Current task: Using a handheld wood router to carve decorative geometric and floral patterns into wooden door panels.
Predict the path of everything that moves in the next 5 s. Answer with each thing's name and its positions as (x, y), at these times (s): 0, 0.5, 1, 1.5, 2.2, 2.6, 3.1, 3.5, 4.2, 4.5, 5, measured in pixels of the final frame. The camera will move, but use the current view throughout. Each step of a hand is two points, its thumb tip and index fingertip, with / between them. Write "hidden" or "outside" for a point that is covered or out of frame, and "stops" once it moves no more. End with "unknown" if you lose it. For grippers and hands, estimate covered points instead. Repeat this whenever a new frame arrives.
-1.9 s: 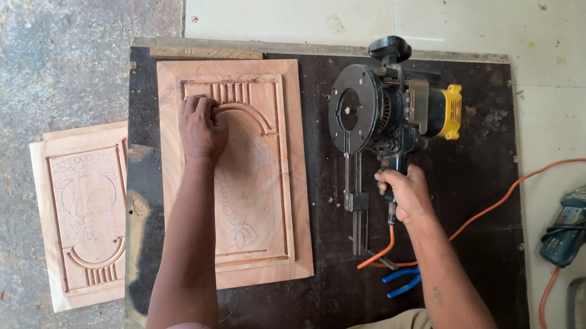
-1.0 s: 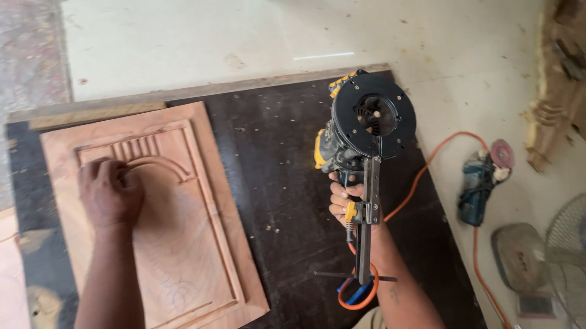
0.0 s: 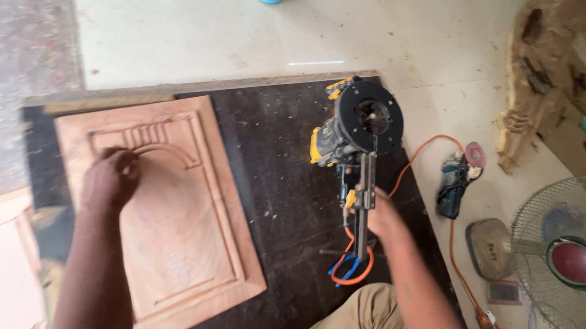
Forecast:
yellow and black wood router: (353, 133) (332, 147) (332, 147) (332, 147) hidden hidden hidden hidden hidden hidden hidden
carved wooden panel with darker grain: (163, 215) (163, 215) (161, 208) (166, 212) (170, 215) (154, 219) (172, 199) (180, 206) (164, 211) (175, 206) (145, 234)
carved wooden panel with pale edge: (16, 260) (16, 260) (16, 260) (16, 260) (16, 260) (16, 260) (14, 285) outside outside outside outside
left hand: (134, 165)/(136, 157) (126, 315)/(108, 294) (137, 273)/(113, 262) (138, 267)/(104, 260) (105, 286)/(94, 279) outside outside outside outside outside (128, 293)/(103, 296)
right hand: (359, 185)/(349, 180) (270, 304)/(267, 290) (231, 251)/(244, 228) (229, 268)/(240, 246) (243, 279)/(249, 254) (243, 282)/(246, 256) (262, 267)/(263, 242) (265, 271)/(270, 248) (252, 267)/(260, 240) (261, 259)/(269, 237) (273, 225)/(281, 231)

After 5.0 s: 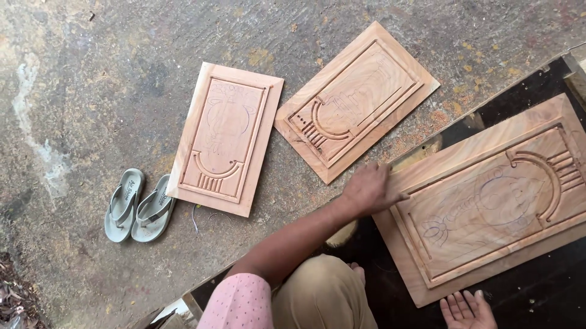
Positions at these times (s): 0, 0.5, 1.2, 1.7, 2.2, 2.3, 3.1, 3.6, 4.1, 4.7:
carved wooden panel with darker grain: (490, 199) (479, 197) (208, 98) (199, 126) stops
carved wooden panel with drilled dots: (357, 102) (357, 102) (357, 102) (357, 102) (357, 102) (357, 102) (319, 57) (326, 70) (327, 69) (341, 62)
left hand: (409, 199)/(385, 171) (410, 196)/(380, 184) (169, 155)/(180, 168) (160, 171)/(169, 174) (228, 164)/(228, 152) (281, 153)/(275, 145) (285, 113)/(272, 97) (288, 119)/(276, 110) (294, 120)/(275, 111) (284, 115)/(272, 111)
right hand: (479, 291)/(465, 295) (479, 267)/(465, 270) (321, 183)/(335, 165) (318, 180)/(335, 161) (321, 180)/(338, 163) (322, 178)/(338, 163) (325, 182)/(341, 164) (315, 183)/(332, 167) stops

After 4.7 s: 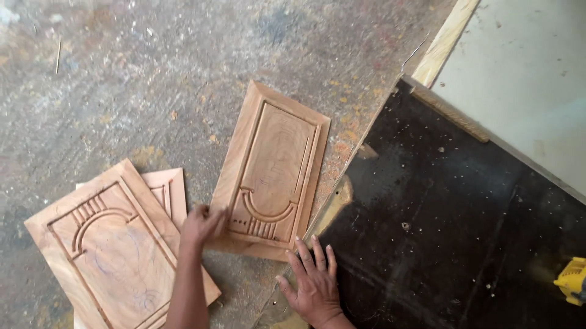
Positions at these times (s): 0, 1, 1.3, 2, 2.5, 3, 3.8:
carved wooden panel with drilled dots: (270, 172) (286, 138) (239, 203) (390, 260) (395, 245) (398, 239) (405, 226)
left hand: (224, 211)/(208, 209) (243, 143)/(230, 138) (253, 134)/(191, 172) unknown
right hand: (280, 277)/(291, 253) (279, 279)/(288, 254) (295, 291)/(300, 262) outside (427, 284)/(419, 300) (395, 320)/(402, 312) outside

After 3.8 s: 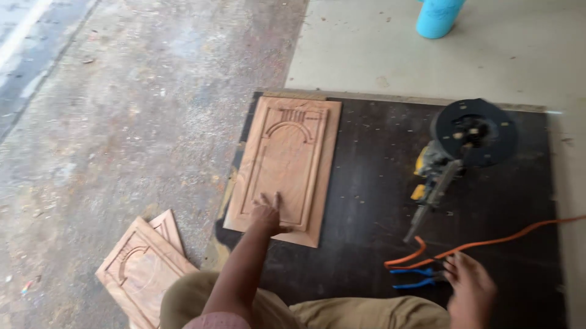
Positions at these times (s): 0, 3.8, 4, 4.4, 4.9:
yellow and black wood router: (453, 154) (453, 154) (453, 154) (472, 177) (439, 172)
carved wooden panel with drilled dots: (285, 169) (268, 190) stops
left hand: (293, 234)/(276, 191) outside (168, 229)/(167, 201) (266, 150)/(265, 140) (276, 139)/(275, 133)

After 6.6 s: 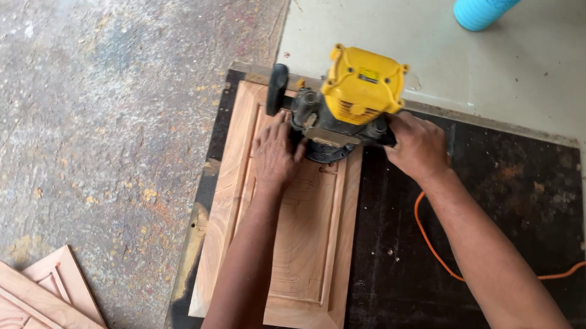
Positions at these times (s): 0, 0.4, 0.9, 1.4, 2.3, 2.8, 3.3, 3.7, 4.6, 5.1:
yellow and black wood router: (346, 102) (346, 100) (336, 100) (336, 105) (322, 117) (318, 148) (344, 150) (340, 142) (339, 136) (335, 132)
left hand: (307, 140)/(289, 120) (300, 135)/(291, 118) (296, 136)/(292, 122) (295, 141)/(288, 122) (290, 154)/(287, 141) (294, 175)/(279, 159) (297, 176)/(288, 159) (299, 168)/(290, 150) (297, 167)/(285, 147) (295, 165)/(284, 148)
right hand: (381, 139)/(388, 123) (378, 146)/(384, 101) (398, 107)/(400, 111) (396, 126)/(393, 127) (396, 130)/(387, 133) (404, 145)/(388, 148) (404, 150)/(400, 151) (393, 147)/(390, 147) (404, 145)/(395, 148) (396, 135)/(391, 134)

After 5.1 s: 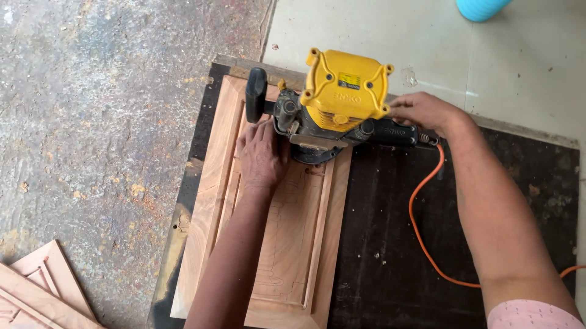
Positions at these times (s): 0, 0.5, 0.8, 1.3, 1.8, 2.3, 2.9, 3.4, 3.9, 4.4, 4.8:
yellow and black wood router: (331, 105) (351, 108) (365, 104) (379, 104) (382, 99) (405, 92) (401, 88) (376, 97) (362, 99) (357, 101) (353, 99)
left hand: (286, 138)/(276, 119) (290, 137)/(279, 117) (291, 137)/(282, 122) (294, 138)/(290, 127) (294, 135)/(291, 126) (292, 134)/(292, 121) (287, 133)/(289, 118) (288, 133)/(286, 120) (296, 132)/(288, 116) stops
right hand: (390, 116)/(385, 114) (390, 118)/(384, 109) (414, 113)/(406, 104) (413, 111)/(420, 80) (420, 105)/(428, 71) (457, 99)/(467, 72) (442, 68)/(448, 47) (421, 95)/(420, 77) (395, 98)/(392, 96) (392, 100)/(391, 98) (397, 100)/(401, 105)

